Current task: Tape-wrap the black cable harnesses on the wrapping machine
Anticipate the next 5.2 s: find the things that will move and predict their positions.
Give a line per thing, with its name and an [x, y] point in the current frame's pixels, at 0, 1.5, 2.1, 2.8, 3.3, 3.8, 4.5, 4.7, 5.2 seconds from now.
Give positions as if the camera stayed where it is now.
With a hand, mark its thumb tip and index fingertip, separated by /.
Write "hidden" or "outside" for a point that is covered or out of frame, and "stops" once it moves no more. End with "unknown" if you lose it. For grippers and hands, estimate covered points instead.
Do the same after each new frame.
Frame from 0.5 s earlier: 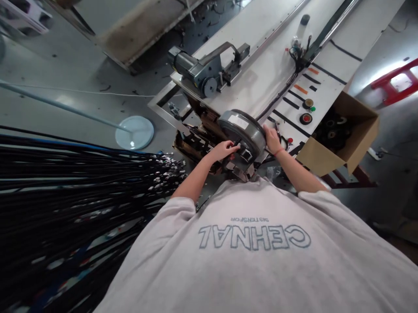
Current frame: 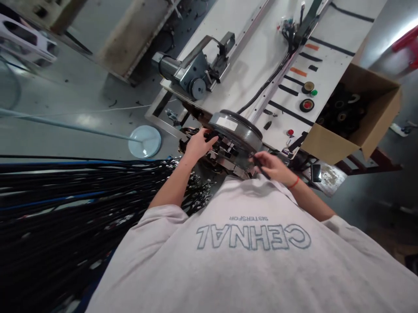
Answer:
black cable harness: [253, 99] [263, 105] [263, 108] [263, 102] [253, 99] [255, 96] [265, 93] [266, 94] [262, 99]
black-handled scissors: [256, 162] [276, 131] stops
left hand: [216, 138]/[212, 134] [236, 148]/[232, 160] [227, 157]/[230, 168] [222, 162]/[223, 169] [216, 149]/[219, 154] [217, 147]/[220, 152] [228, 153]/[228, 158] [229, 153]/[230, 156] [222, 177]/[223, 181]
right hand: [255, 169]/[254, 159] [286, 96]/[285, 102] [304, 103]/[309, 100] [293, 100]/[298, 93] [226, 144]/[222, 141] [230, 141]/[226, 139] [229, 142]/[226, 139] [224, 144]/[219, 134] [299, 125]/[311, 128]

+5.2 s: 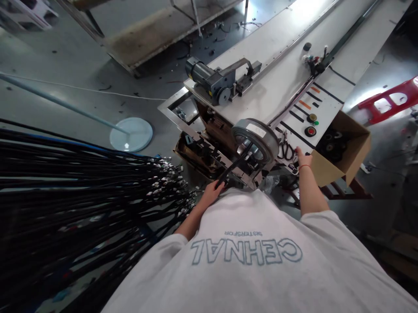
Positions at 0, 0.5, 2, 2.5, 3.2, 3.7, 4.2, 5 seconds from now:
black cable harness: [275, 118] [276, 120] [276, 118] [277, 118] [274, 118] [277, 114] [284, 111] [283, 110]
left hand: [225, 183]/[223, 187] [226, 184]/[225, 188] [250, 164]/[247, 163] [234, 159]/[228, 153] [221, 189]/[220, 191] [221, 182]/[219, 187] [234, 168]/[233, 173] [218, 184]/[218, 187]

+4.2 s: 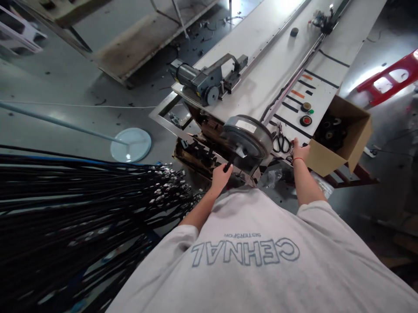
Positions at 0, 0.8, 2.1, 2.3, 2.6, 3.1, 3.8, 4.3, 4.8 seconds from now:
black cable harness: [276, 103] [276, 103] [277, 101] [276, 101] [276, 99] [277, 96] [275, 99] [277, 96] [280, 90]
left hand: [232, 166]/[231, 172] [218, 184]/[218, 187] [232, 168]/[232, 171] [224, 180]/[222, 184] [219, 180]/[220, 183] [230, 163]/[231, 169] [222, 175]/[224, 183] [233, 162]/[234, 170] [236, 152]/[234, 164]
right hand: [295, 139]/[304, 145] [294, 139]/[304, 145] [295, 139]/[304, 145] [294, 139]/[304, 145] [295, 139]/[304, 144] [295, 139]/[304, 144] [295, 139]/[304, 144] [295, 140]/[305, 144] [245, 106]/[248, 114]

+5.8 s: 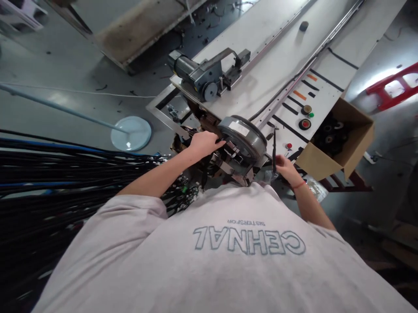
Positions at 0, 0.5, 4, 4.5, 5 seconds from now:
black cable harness: [280, 93] [279, 94] [225, 255] hidden hidden
black-handled scissors: [274, 155] [250, 180] hidden hidden hidden
left hand: [226, 143]/[215, 146] [221, 140]/[215, 146] [154, 260]/[187, 245] unknown
right hand: [269, 165]/[271, 161] [243, 163]/[244, 180] unknown

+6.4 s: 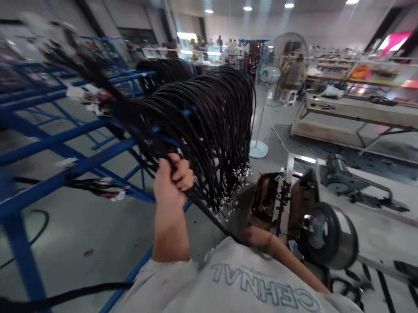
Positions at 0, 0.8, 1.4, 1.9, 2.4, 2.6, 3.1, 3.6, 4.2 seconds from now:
black cable harness: [175, 172] [344, 250] [313, 239] [273, 225] [293, 225] [298, 221] [291, 217] [292, 217] [298, 215]
left hand: [170, 160]/[181, 169] [341, 247]/[330, 263] [295, 231]/[287, 240] [260, 213]/[250, 210] [292, 226]/[280, 224] [304, 225]/[296, 225] [288, 211]/[285, 218] [291, 219]/[287, 218] [300, 217]/[291, 218]
right hand: [237, 230]/[236, 228] outside [371, 234]/[374, 240] [304, 215]/[299, 219] [317, 235]/[314, 230] [293, 233]/[295, 233] [308, 216]/[297, 216] [304, 216]/[299, 215] [290, 223]/[294, 222]

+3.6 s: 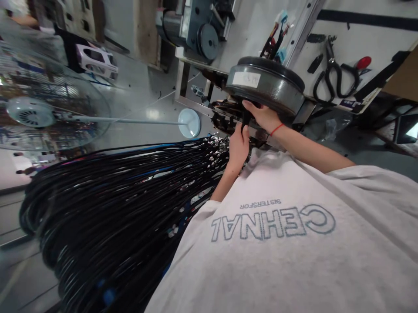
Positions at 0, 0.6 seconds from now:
black cable harness: [246, 120] [245, 108]
left hand: [247, 125]/[248, 125] [245, 111]/[247, 120]
right hand: [244, 104]/[245, 105] [254, 118]/[254, 110]

